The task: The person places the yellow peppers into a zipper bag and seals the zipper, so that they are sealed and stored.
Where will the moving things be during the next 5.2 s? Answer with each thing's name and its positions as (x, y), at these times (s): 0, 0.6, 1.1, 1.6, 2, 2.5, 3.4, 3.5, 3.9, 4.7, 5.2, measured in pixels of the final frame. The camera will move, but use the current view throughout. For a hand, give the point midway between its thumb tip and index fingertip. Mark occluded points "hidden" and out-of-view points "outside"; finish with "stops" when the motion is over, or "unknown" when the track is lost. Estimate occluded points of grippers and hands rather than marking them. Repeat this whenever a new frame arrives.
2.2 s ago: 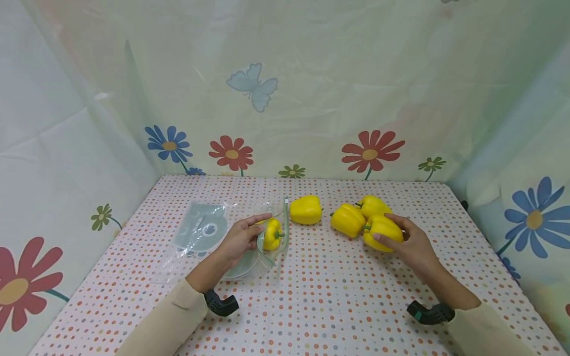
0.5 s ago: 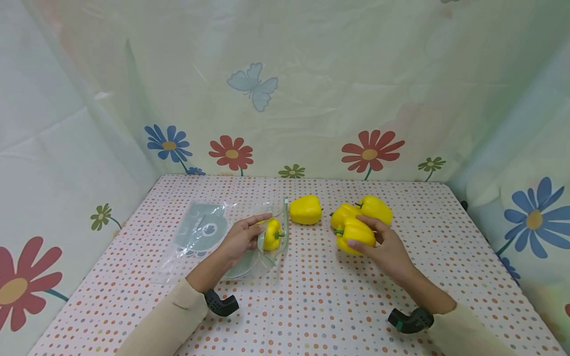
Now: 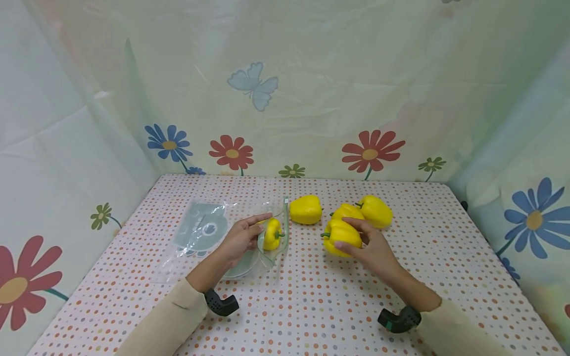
yellow bell pepper: (270, 234) (270, 234) (270, 234) (270, 234) (270, 234) (270, 234) (268, 232) (268, 233) (263, 228) (255, 218) (255, 218)
yellow bell pepper: (342, 238) (317, 238) (304, 237) (295, 240) (294, 246) (295, 247) (288, 237) (288, 237) (284, 237) (280, 244) (280, 243)
right hand: (352, 229) (326, 230) (312, 229) (304, 232) (306, 236) (309, 241) (305, 232) (304, 232) (301, 234) (294, 241) (299, 240)

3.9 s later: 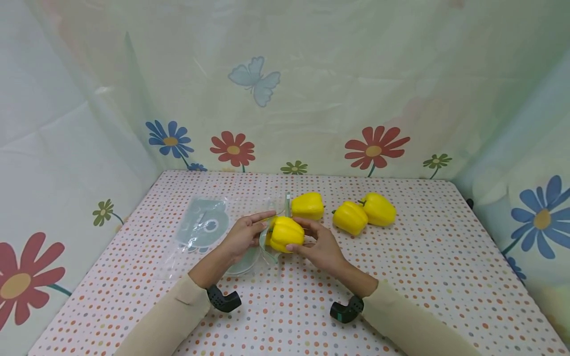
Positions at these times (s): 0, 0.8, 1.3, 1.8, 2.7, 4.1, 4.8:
yellow bell pepper: (265, 225) (256, 215) (256, 215) (256, 215) (254, 214) (249, 212) (248, 212)
yellow bell pepper: (286, 234) (281, 242) (281, 241) (281, 240) (278, 240) (273, 237) (272, 237)

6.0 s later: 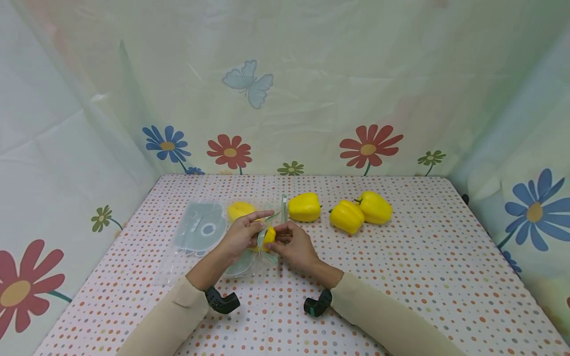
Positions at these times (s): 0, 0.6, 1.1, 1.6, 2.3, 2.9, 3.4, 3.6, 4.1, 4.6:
right hand: (284, 237) (291, 234) (335, 219) (370, 214) (370, 214) (369, 215) (368, 214) (368, 215) (368, 215) (372, 213)

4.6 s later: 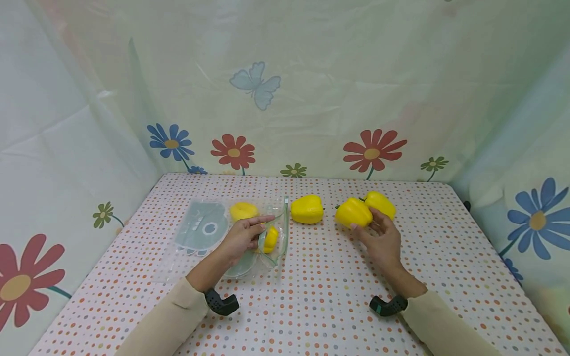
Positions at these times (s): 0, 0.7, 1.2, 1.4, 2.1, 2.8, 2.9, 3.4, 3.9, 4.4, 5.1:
yellow bell pepper: (354, 214) (341, 215) (319, 224) (309, 226) (295, 226) (294, 225) (293, 225) (288, 228) (284, 229) stops
right hand: (375, 217) (363, 217) (340, 224) (330, 226) (314, 226) (313, 225) (312, 226) (307, 227) (302, 227) stops

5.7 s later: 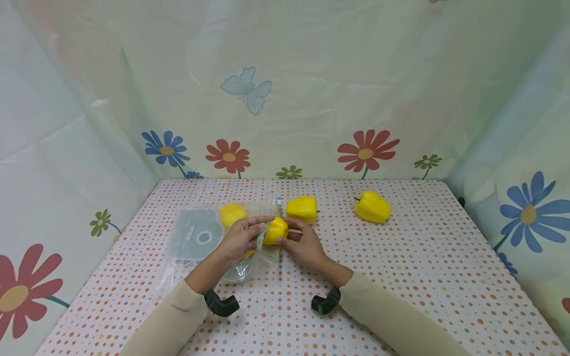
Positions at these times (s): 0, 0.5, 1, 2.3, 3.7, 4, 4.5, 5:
right hand: (294, 228) (296, 228) (296, 229) (288, 227) (286, 226) (287, 226) (315, 225) (375, 202)

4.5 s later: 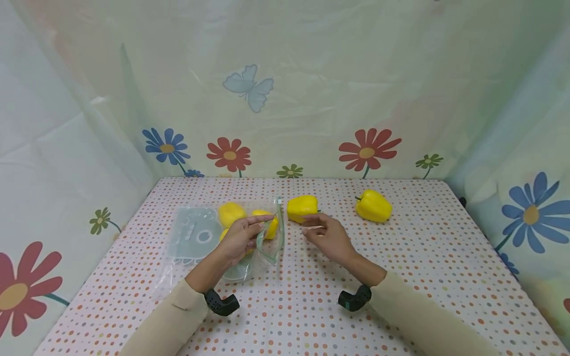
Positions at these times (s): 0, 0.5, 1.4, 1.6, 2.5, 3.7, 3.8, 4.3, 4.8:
right hand: (316, 224) (376, 201) (399, 205) (397, 206) (395, 205) (393, 204) (393, 204) (390, 203) (384, 202)

